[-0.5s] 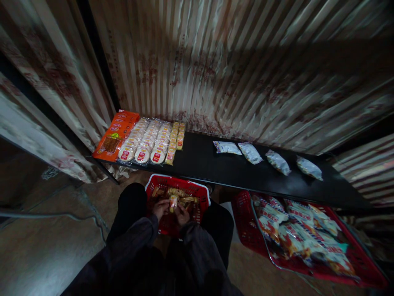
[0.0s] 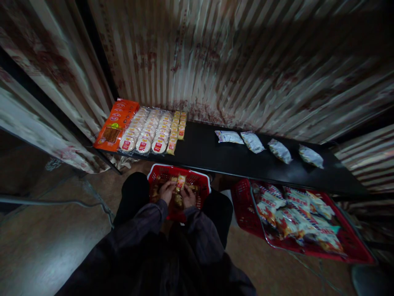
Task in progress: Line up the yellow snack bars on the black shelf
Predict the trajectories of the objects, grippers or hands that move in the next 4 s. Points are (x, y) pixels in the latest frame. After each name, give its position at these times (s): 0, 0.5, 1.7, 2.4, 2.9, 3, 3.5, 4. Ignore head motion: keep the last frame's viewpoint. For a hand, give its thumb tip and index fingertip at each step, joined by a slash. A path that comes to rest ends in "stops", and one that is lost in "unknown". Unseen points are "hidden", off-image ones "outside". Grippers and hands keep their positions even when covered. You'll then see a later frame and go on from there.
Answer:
yellow snack bar with red label: (180, 183) (184, 175) (187, 152) (186, 144) (184, 140) (184, 140) stops
left hand: (176, 184)/(177, 185) (177, 181)/(179, 180) (182, 163)/(185, 157) (183, 153)/(185, 150) (186, 152)/(186, 147) (186, 151)/(187, 146) (186, 149)/(186, 143) (186, 148)/(186, 142)
right hand: (181, 188)/(181, 185) (183, 183)/(185, 179) (187, 158)/(189, 154) (186, 149)/(186, 146) (186, 147)/(186, 143) (186, 146)/(186, 142) (185, 144)/(186, 140) (185, 143)/(185, 139)

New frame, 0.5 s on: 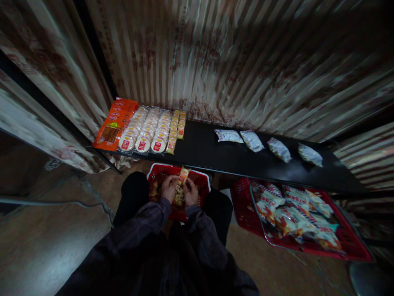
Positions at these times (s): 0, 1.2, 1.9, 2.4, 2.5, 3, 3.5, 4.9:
yellow snack bar with red label: (183, 175) (187, 151) (185, 143) (184, 140) (183, 139) (183, 137) stops
left hand: (176, 181)/(179, 180) (181, 163)/(185, 156) (183, 153)/(185, 150) (185, 151)/(186, 146) (185, 151)/(186, 145) stops
right hand: (183, 183)/(184, 178) (187, 158)/(189, 154) (185, 149)/(186, 146) (185, 147)/(186, 143) (185, 146)/(185, 142) (184, 143)/(185, 140) (185, 143)/(184, 139) (191, 134)/(187, 134)

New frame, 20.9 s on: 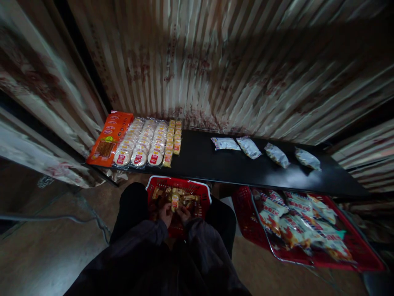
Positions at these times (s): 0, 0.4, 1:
yellow snack bar with red label: (175, 201) (177, 199) (181, 186)
left hand: (174, 213)/(173, 206) (172, 209)/(174, 202) (173, 193)/(177, 187)

